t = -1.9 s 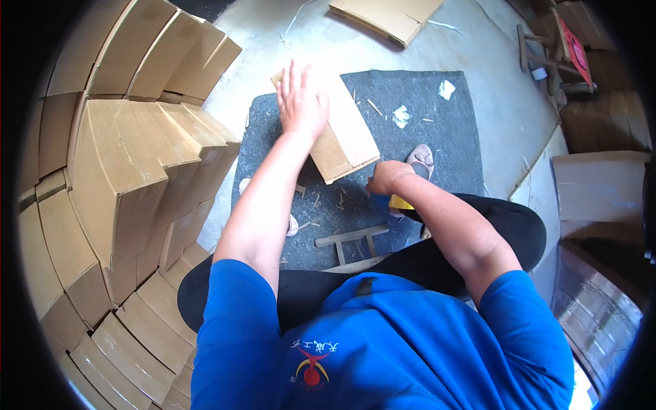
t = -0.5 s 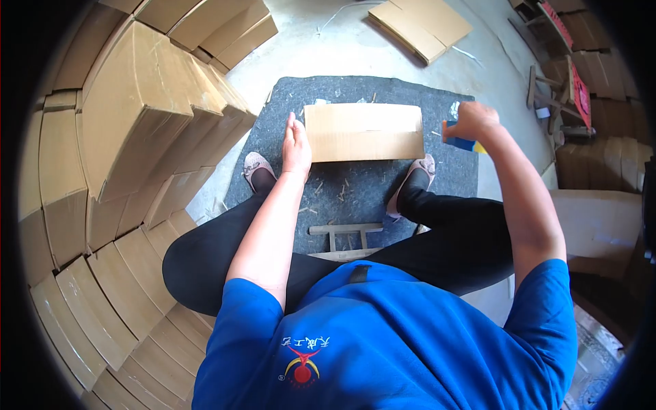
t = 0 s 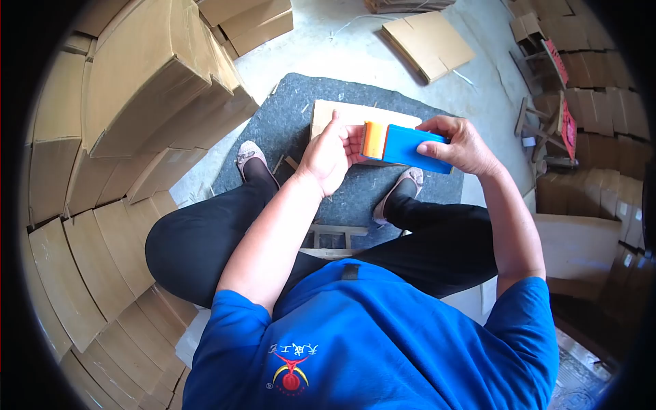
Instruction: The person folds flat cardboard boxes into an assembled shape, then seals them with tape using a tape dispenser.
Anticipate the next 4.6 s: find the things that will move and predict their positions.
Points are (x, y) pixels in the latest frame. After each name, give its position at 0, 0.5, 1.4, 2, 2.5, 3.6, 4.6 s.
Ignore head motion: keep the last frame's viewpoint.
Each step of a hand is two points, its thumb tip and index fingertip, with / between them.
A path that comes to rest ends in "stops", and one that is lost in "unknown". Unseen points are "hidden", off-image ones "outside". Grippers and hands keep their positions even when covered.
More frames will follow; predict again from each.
brown cardboard box: (359, 121) (359, 121) (359, 121) (359, 121) (365, 132) (380, 126) (394, 126)
blue and orange tape dispenser with yellow roll: (405, 146) (390, 155) (365, 131) (358, 128) (379, 127) (437, 142) (445, 153)
left hand: (336, 110)/(371, 129) (346, 139)/(352, 138) (295, 113)/(294, 119) (292, 128)/(281, 128) (312, 114)/(308, 115) (388, 150)/(370, 117) (430, 160)/(429, 124)
right hand: (417, 149)/(419, 133) (398, 150)/(404, 146) (351, 118)/(372, 116) (342, 113)/(366, 113) (364, 113)/(386, 114) (443, 133)/(448, 136) (456, 145)/(458, 145)

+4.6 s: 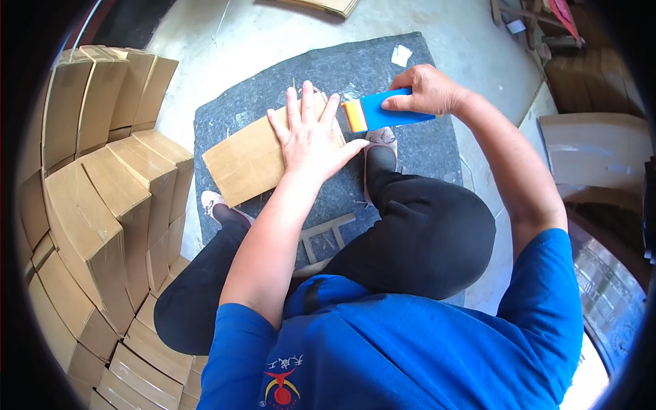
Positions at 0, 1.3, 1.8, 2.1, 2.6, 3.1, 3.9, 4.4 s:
brown cardboard box: (269, 154) (278, 149) (282, 142) (276, 149) (267, 151) (276, 146) (64, 264) (62, 249)
blue and orange tape dispenser with yellow roll: (387, 111) (387, 110) (377, 83) (374, 89) stops
left hand: (360, 142)/(334, 95) (316, 137)/(318, 114) (319, 135)/(328, 124) (319, 132)/(329, 122) (318, 137)/(320, 122) (227, 167)/(224, 161) (127, 326)/(99, 352) (121, 287)/(86, 289)
right hand: (384, 106)/(397, 95) (362, 135)/(358, 121) (359, 92)/(358, 77) (327, 98)/(327, 93) (323, 110)/(322, 87) (314, 125)/(335, 134) (41, 273)/(34, 234) (68, 281)/(53, 252)

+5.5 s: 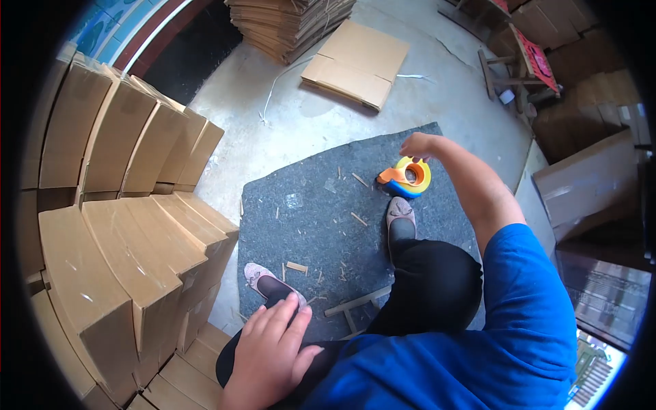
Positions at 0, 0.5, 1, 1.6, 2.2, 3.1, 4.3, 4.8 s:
bundle of flat cardboard boxes: (356, 65) (355, 65) (356, 63) (382, 93) (415, 136) (329, 250) stops
brown cardboard box: hidden hidden hidden (383, 91) (417, 117) (332, 234) (332, 234) (329, 229)
white plastic strap: (275, 82) (275, 82) (275, 82) (275, 82) (274, 118) (278, 147) hidden hidden
left hand: (320, 349)/(310, 311) (317, 275)/(317, 232) (318, 245)/(318, 208) (306, 325)/(303, 281) (215, 253)/(225, 241) (251, 285)/(261, 275) (308, 242)/(301, 228) (298, 274)/(299, 266)
right hand: (400, 153)/(405, 153) (377, 95)/(379, 107) (380, 78)/(379, 86) (471, 137)/(452, 134) (545, 187)/(514, 171) (376, 242)/(387, 221) (501, 295)/(500, 294) (386, 227)/(391, 221)

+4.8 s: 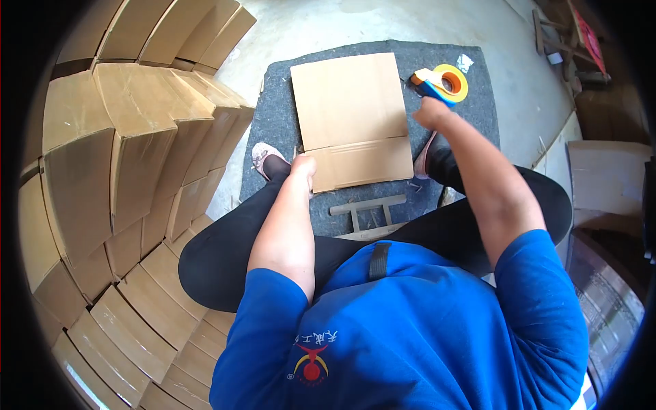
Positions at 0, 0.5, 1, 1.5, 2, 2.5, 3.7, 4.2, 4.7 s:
brown cardboard box: (352, 121) (351, 112) (371, 117) (366, 115) (361, 123) (357, 116) (362, 123) (353, 118) (352, 114)
left hand: (310, 161)/(313, 155) (320, 143)/(313, 152) (381, 138)/(367, 152) (325, 117)/(320, 120) (320, 106)/(310, 102) (391, 186)/(382, 178) (347, 127)/(323, 93) (365, 129)/(345, 99) (368, 133)/(355, 105)
right hand: (415, 119)/(420, 117) (391, 147)/(396, 150) (360, 100)/(373, 83) (418, 121)/(414, 107) (405, 154)/(414, 120) (402, 152)/(413, 117) (404, 147)/(413, 114) (382, 152)/(371, 131) (384, 154)/(376, 133)

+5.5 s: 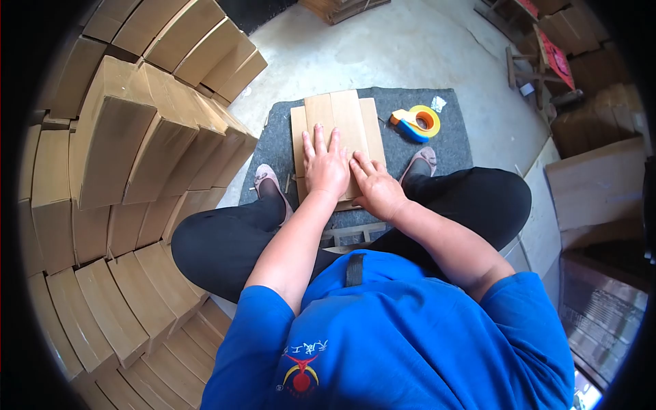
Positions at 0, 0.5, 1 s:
left hand: (344, 150)/(335, 130) (339, 168)/(337, 126) (330, 169)/(335, 125)
right hand: (359, 202)/(354, 160) (364, 182)/(360, 168) (360, 110)/(358, 101)

